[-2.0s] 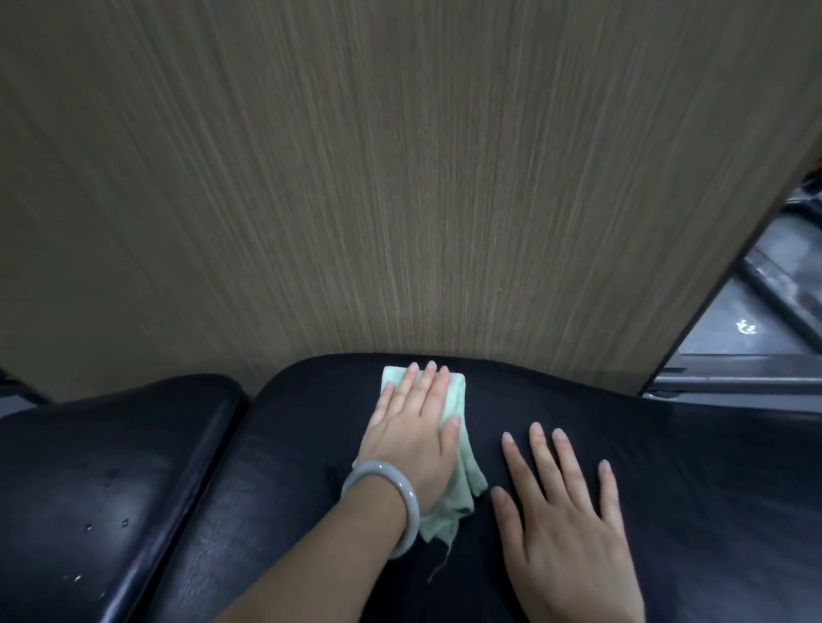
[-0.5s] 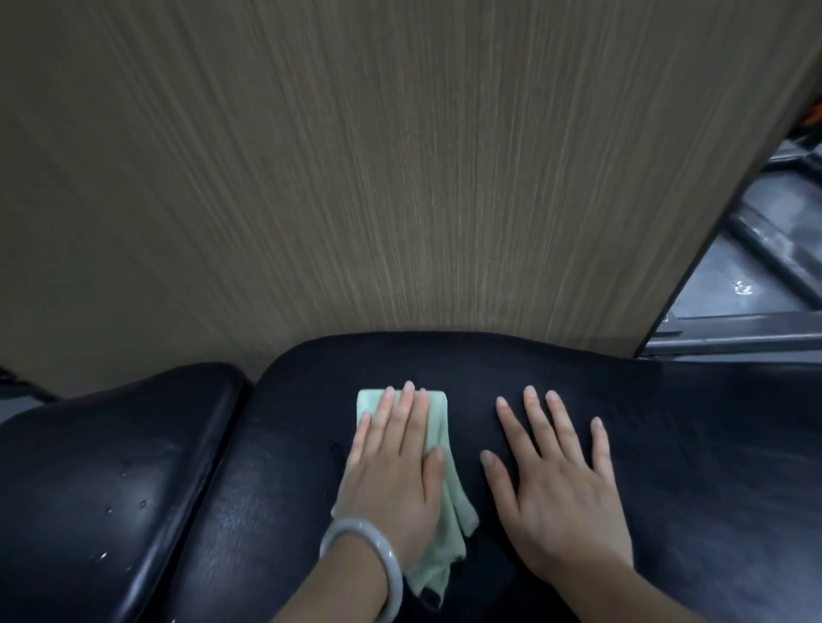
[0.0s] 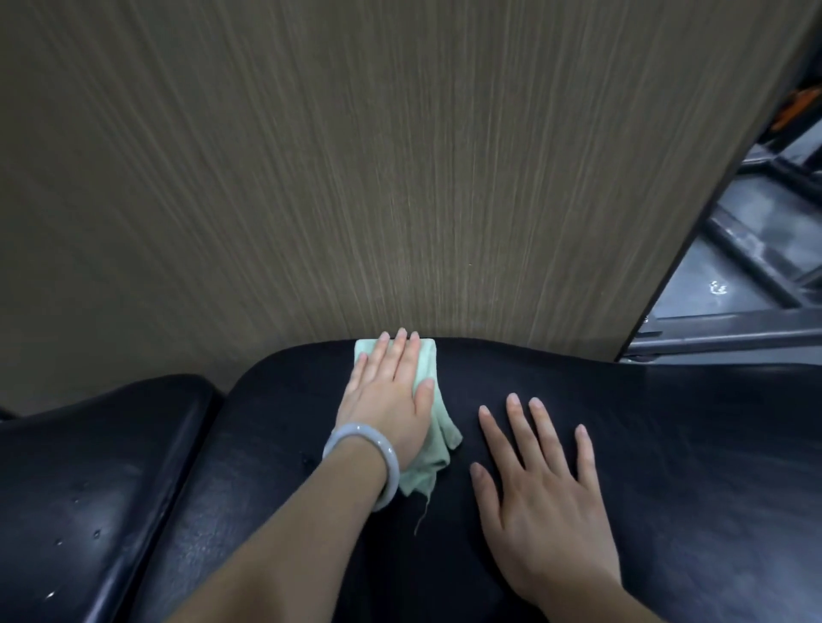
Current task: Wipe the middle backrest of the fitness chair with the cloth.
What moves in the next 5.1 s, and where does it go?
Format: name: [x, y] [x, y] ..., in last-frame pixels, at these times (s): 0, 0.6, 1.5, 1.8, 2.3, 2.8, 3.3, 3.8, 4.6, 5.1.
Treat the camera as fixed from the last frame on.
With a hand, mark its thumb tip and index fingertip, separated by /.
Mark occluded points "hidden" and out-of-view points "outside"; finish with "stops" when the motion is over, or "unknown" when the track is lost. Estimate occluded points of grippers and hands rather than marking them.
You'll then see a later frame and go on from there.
light green cloth: [401, 416] [394, 552] outside [401, 587] outside [388, 544] outside [354, 538] [347, 506] [349, 535]
left hand: [421, 370]/[411, 323] [424, 493]/[409, 418] [442, 622]/[419, 532] [429, 540]/[404, 442] outside/[409, 555] [411, 483]/[375, 421] outside/[395, 566] [376, 483]/[341, 422] [363, 455]/[341, 393] [386, 529]/[366, 441]
right hand: [483, 452]/[492, 421] [478, 465]/[490, 411] [480, 461]/[486, 399] [481, 460]/[487, 399] [480, 460]/[486, 402] [479, 460]/[485, 399] [479, 461]/[485, 400] [478, 462]/[484, 401] [477, 459]/[484, 393] [479, 470]/[487, 435]

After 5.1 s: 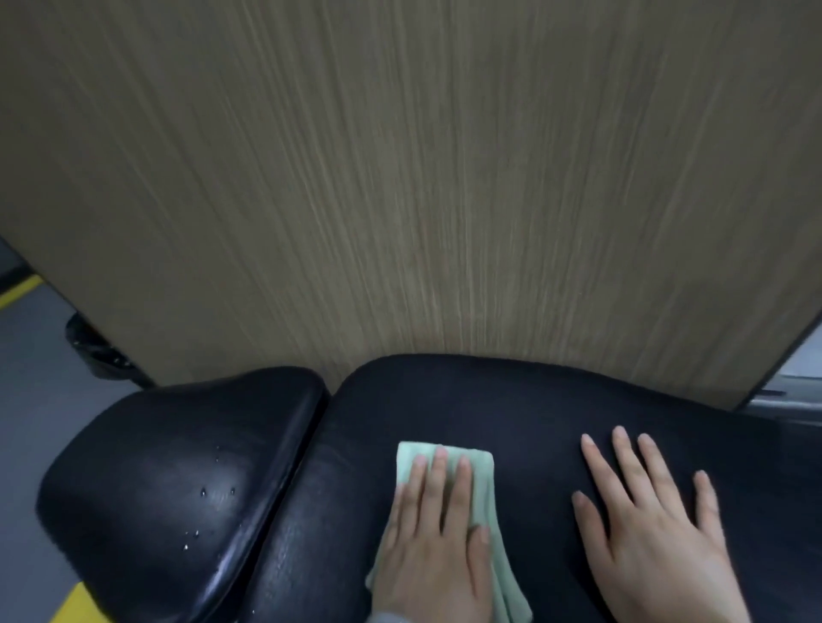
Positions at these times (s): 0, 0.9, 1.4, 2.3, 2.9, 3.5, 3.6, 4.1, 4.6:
light green cloth: [447, 540] [447, 481] [460, 403] [455, 416] [445, 609] [462, 522] [459, 583] [470, 502] outside
left hand: [483, 542]/[467, 452] [483, 475]/[472, 431] [488, 367]/[466, 328] [479, 382]/[464, 340] outside/[480, 542] [494, 483]/[467, 419] [492, 545]/[471, 496] [499, 473]/[476, 396] outside/[448, 569]
right hand: [582, 502]/[587, 469] [590, 472]/[591, 437] [587, 473]/[587, 436] [590, 479]/[594, 458] [585, 497]/[600, 455] [584, 496]/[601, 452] [584, 497]/[600, 454] [585, 496]/[598, 455] [583, 489]/[592, 430]

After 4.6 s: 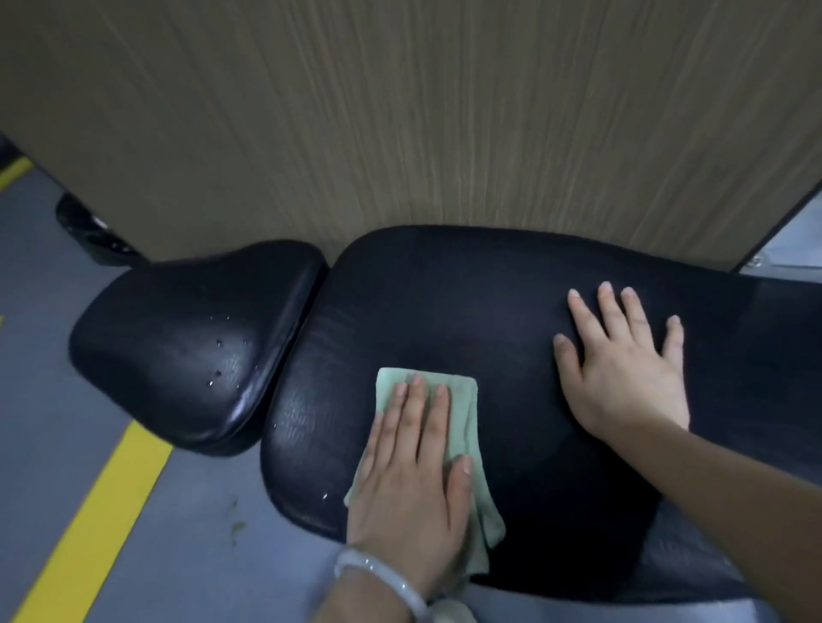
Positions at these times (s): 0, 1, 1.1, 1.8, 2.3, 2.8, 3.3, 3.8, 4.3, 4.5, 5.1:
light green cloth: [426, 470] [364, 481] [339, 455] [332, 502] [340, 357] [360, 366] [381, 301] [409, 283] [390, 340] [386, 329] [383, 338]
left hand: [460, 453]/[439, 393] [393, 452]/[369, 390] [357, 424]/[332, 357] [356, 461]/[331, 422] [364, 318]/[334, 277] [392, 332]/[372, 277] [406, 272]/[394, 230] [434, 257]/[430, 215] [423, 309]/[399, 261] [412, 298]/[396, 251] [414, 309]/[398, 263]
right hand: [565, 331]/[580, 284] [555, 335]/[556, 294] [520, 343]/[522, 301] [481, 379]/[490, 332] [484, 381]/[493, 341] [482, 370]/[494, 338] [482, 361]/[489, 342] [479, 362]/[486, 338] [481, 365]/[490, 338] stops

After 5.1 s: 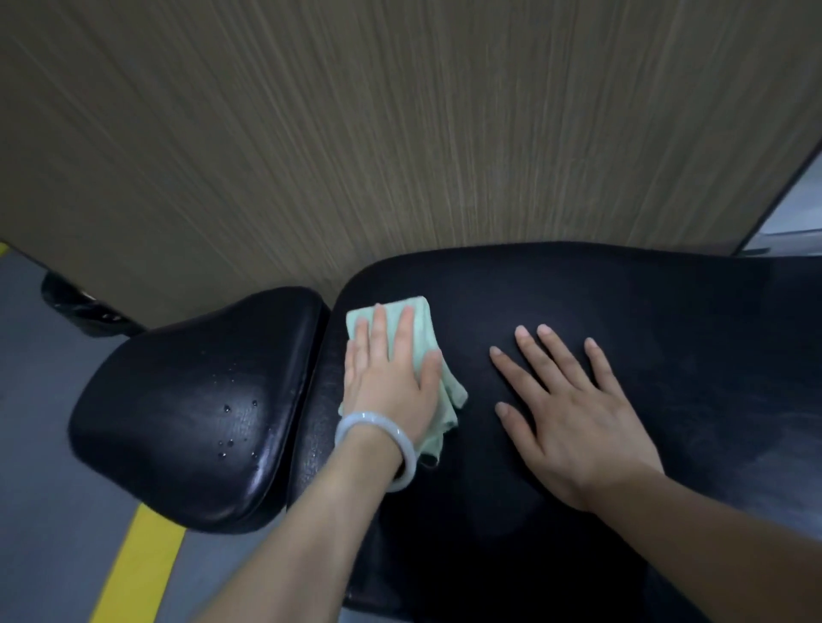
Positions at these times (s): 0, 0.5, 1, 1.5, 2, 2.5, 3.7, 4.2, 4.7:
light green cloth: [399, 379] [408, 307] [372, 504] [368, 375] [426, 493] [476, 429] [650, 357] [587, 457] [510, 480]
left hand: [427, 345]/[402, 298] [434, 280]/[415, 246] [411, 470]/[382, 407] [389, 343]/[362, 303] [455, 459]/[418, 382] [511, 394]/[468, 328] [710, 329]/[671, 270] [623, 453]/[597, 384] [544, 462]/[514, 408]
right hand: [505, 400]/[508, 359] [506, 400]/[505, 354] [506, 402]/[507, 358] [505, 400]/[506, 359] [511, 397]/[499, 334] [552, 363]/[534, 317] [789, 350]/[733, 277] [671, 370]/[658, 325] [598, 398]/[586, 357]

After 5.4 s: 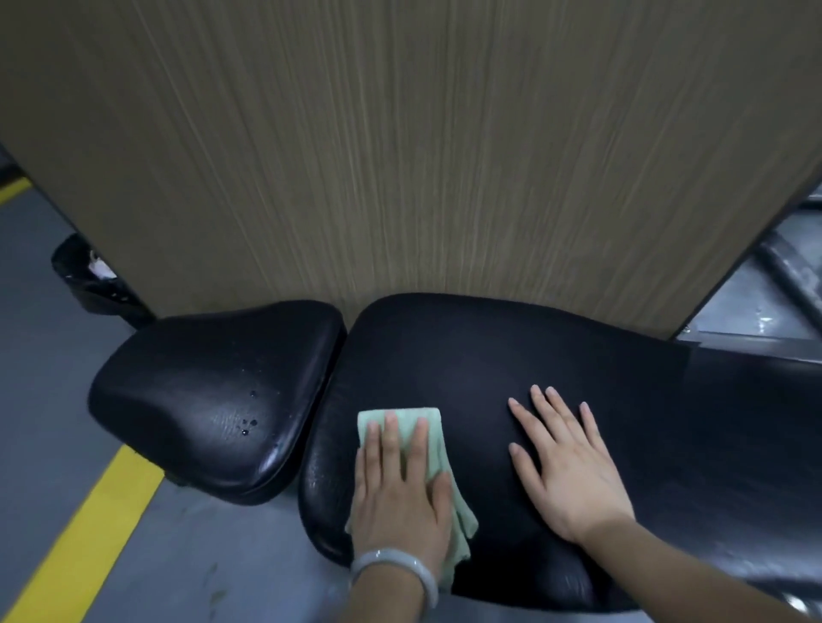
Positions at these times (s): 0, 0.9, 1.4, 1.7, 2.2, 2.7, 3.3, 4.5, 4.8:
light green cloth: [410, 498] [383, 472] [392, 422] [414, 487] [433, 406] [391, 457] [360, 510] [463, 417] [487, 485]
left hand: [439, 481]/[419, 435] [406, 453]/[378, 398] [417, 391]/[393, 351] [441, 469]/[426, 409] [461, 386]/[448, 339] [413, 442]/[411, 389] [381, 475]/[352, 440] [491, 400]/[465, 345] [514, 454]/[488, 415]
right hand: [515, 445]/[516, 408] [511, 447]/[514, 411] [512, 444]/[514, 406] [511, 444]/[515, 408] [513, 442]/[516, 405] [514, 444]/[515, 405] [512, 444]/[512, 406] [514, 444]/[511, 408] [551, 433]/[553, 407]

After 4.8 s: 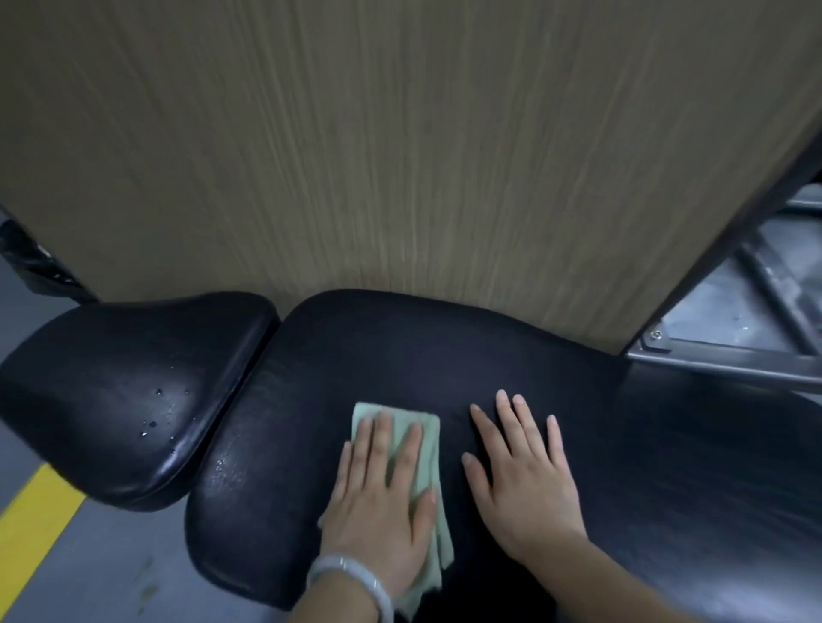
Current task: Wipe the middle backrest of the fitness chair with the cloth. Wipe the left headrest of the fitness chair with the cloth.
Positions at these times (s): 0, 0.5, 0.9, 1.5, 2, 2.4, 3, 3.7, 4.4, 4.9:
light green cloth: [392, 504] [462, 422] [475, 505] [471, 512] [465, 450] [300, 490] [306, 520] [381, 509] [416, 452] [508, 424]
left hand: [422, 472]/[407, 426] [495, 395]/[480, 340] [510, 504]/[497, 436] [504, 527]/[500, 452] [496, 435]/[482, 368] [330, 467]/[317, 398] [337, 512]/[322, 452] [417, 503]/[402, 445] [411, 436]/[397, 371] [289, 461]/[275, 398]
right hand: [469, 449]/[482, 420] [524, 438]/[533, 403] [546, 436]/[554, 402] [550, 437]/[559, 406] [556, 424]/[562, 408] [542, 429]/[548, 399] [518, 427]/[521, 391] [516, 430]/[512, 399] [427, 429]/[421, 383] [474, 419]/[489, 364]

